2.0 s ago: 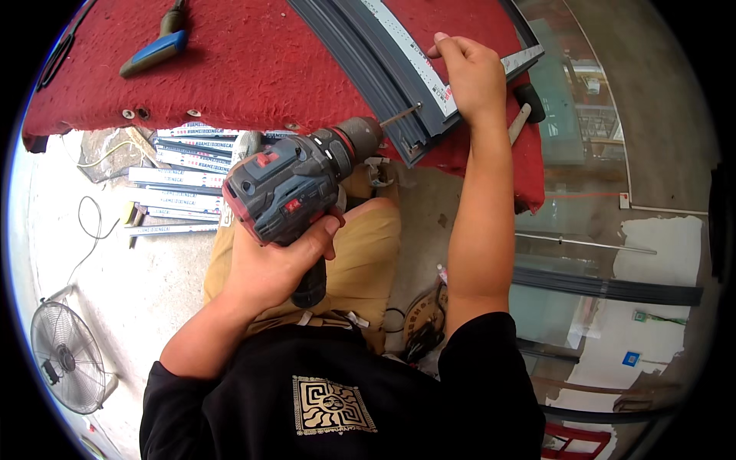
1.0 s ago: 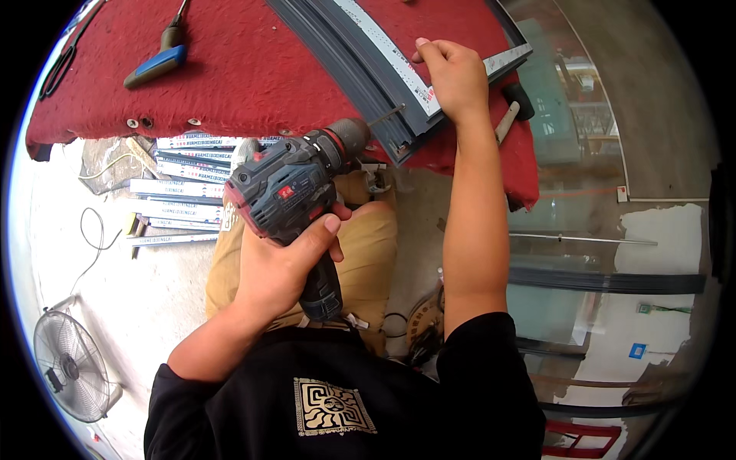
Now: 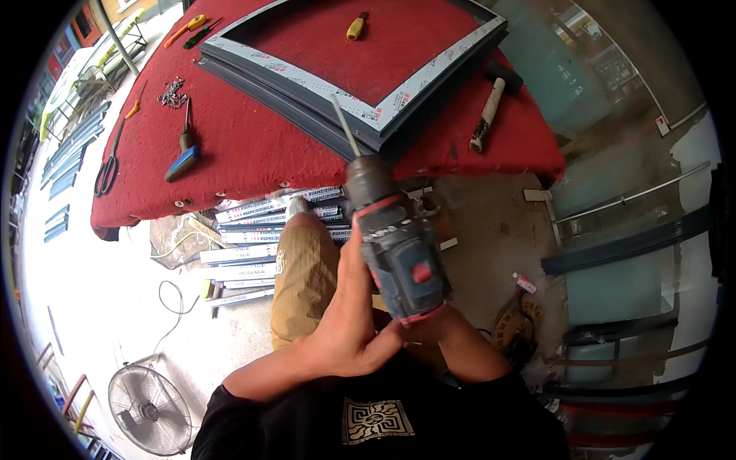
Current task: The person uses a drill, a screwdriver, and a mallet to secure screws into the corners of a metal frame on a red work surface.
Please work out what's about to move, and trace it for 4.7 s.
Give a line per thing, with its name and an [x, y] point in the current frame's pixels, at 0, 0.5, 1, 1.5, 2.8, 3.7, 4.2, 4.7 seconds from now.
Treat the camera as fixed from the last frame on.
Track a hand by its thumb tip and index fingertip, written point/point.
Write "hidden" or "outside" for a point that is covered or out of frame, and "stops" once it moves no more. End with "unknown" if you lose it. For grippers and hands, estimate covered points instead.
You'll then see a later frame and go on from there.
grey and red cordless drill: [394, 247] [484, 235] [453, 222] [454, 215] [463, 210] [457, 210] [461, 205] [467, 236]
left hand: [400, 317]/[377, 222] [399, 62]/[390, 59] [414, 80]/[397, 79] [416, 83]/[398, 85] [414, 86]/[397, 87] [413, 83]/[393, 85] stops
right hand: [373, 319]/[379, 245] [457, 249]/[463, 236] [429, 246]/[447, 224] [429, 239]/[442, 218] [440, 226]/[446, 215] [454, 213]/[462, 194] [462, 210]/[463, 185] [444, 254]/[444, 241]

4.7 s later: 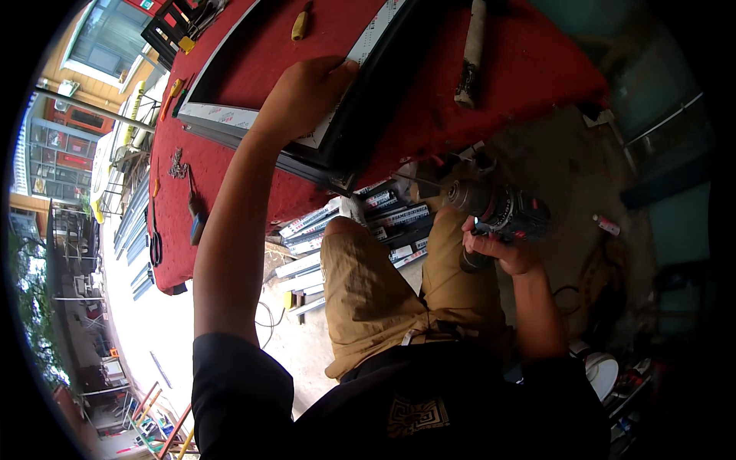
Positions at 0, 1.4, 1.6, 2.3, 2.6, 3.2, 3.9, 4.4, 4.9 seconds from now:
grey and red cordless drill: [497, 213] [471, 243] [471, 245] [456, 241] [455, 243] [458, 240] [461, 241] [460, 243] [461, 249]
left hand: [352, 62]/[343, 73] [287, 54]/[291, 40] [250, 95]/[250, 78] [261, 126]/[254, 104] [263, 130]/[254, 105] stops
right hand: [470, 243]/[470, 224] [468, 256]/[453, 250] [470, 254]/[457, 248] [461, 246]/[450, 241] [457, 251]/[448, 244] [460, 253]/[450, 246] [460, 254]/[449, 246] [460, 256]/[449, 247] [463, 267]/[451, 257]

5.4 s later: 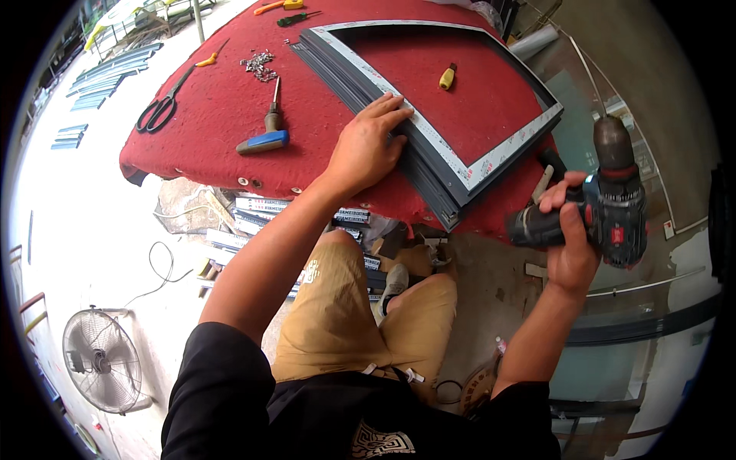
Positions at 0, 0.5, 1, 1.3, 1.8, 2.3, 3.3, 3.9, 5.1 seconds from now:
grey and red cordless drill: [604, 209] [444, 84] [426, 103] stops
blue and olive T-handle screwdriver: [274, 124] [274, 124] [274, 124] [274, 124] [255, 117] [471, 288] [488, 277] [494, 276] [509, 261]
left hand: [396, 136]/[408, 110] [398, 139]/[410, 113] [399, 140]/[411, 113] [351, 113]/[359, 89] [270, 116]/[265, 99] [473, 267]/[463, 241] [480, 151]/[454, 148] stops
right hand: [560, 201]/[565, 171] [454, 94]/[457, 79] [449, 120]/[432, 88] [482, 108]/[481, 84] [390, 281]/[395, 255] [458, 305]/[501, 263] [488, 282]/[501, 257] [490, 279]/[509, 257] [512, 262]/[512, 246]

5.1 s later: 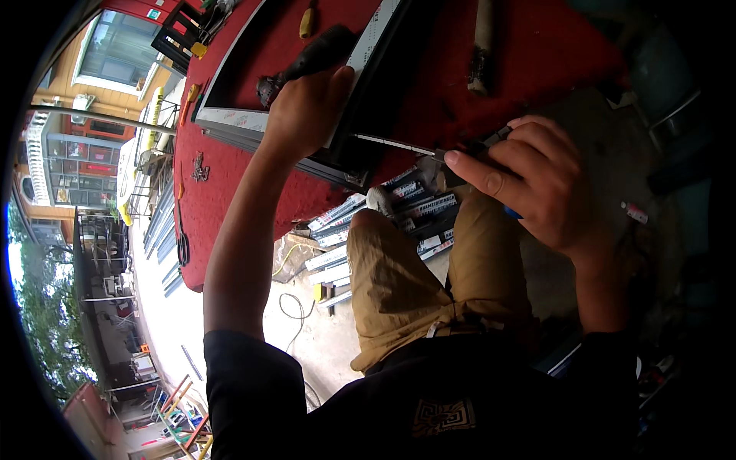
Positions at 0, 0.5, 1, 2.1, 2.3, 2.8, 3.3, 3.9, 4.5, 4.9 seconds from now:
blue and olive T-handle screwdriver: [481, 167] [480, 181] [490, 181] [484, 173] [483, 165] [481, 183] [483, 178] [480, 177] [484, 180] [487, 177]
right hand: [490, 164]/[452, 154] [463, 205]/[450, 151] [485, 199]/[468, 151] [473, 192]/[462, 157] [477, 174]/[462, 153] [479, 189]/[451, 167] [471, 204]/[452, 159] [471, 208]/[453, 157] [477, 199]/[457, 161] [477, 202]/[457, 157]

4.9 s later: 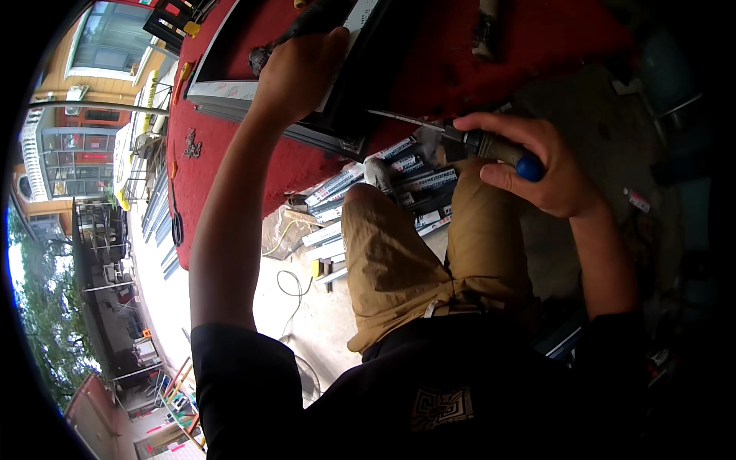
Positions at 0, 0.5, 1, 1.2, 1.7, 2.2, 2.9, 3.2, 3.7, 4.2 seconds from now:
blue and olive T-handle screwdriver: [493, 147] [532, 176] [296, 250] [277, 247] [300, 224] [305, 226] [295, 225] stops
left hand: [344, 33]/[335, 50] [292, 77]/[298, 50] [302, 271]/[299, 211] [274, 258]/[273, 213] [292, 232]/[301, 194] [297, 232]/[306, 195] [274, 225]/[302, 202] [273, 228]/[299, 199] [281, 230]/[298, 192] [301, 229]/[286, 193]
right hand: [483, 173]/[462, 124] [503, 216]/[522, 117] [358, 288]/[290, 242] [295, 88]/[283, 55] [311, 45]/[341, 43] [310, 46]/[341, 45] [308, 47]/[340, 45] [308, 47]/[340, 45] [307, 48]/[339, 49] [311, 46]/[346, 47]

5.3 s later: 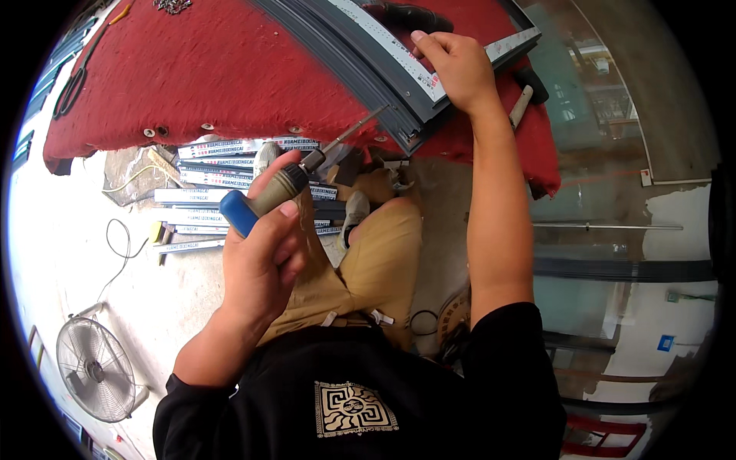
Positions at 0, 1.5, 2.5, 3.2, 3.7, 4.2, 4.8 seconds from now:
blue and olive T-handle screwdriver: [278, 189] [298, 174] [294, 174] [291, 169] [283, 168] [193, 142] [227, 50]
left hand: [292, 205]/[294, 157] [301, 177]/[315, 152] [309, 185]/[312, 143] [302, 183]/[312, 141] [291, 179]/[305, 145] [216, 147]/[169, 89] [237, 70]/[228, 23]
right hand: [417, 34]/[418, 54] [422, 32]/[423, 50] [423, 32]/[423, 51] [423, 34]/[424, 51] [421, 34]/[421, 53] [448, 39]/[446, 38] [436, 268]/[443, 255]

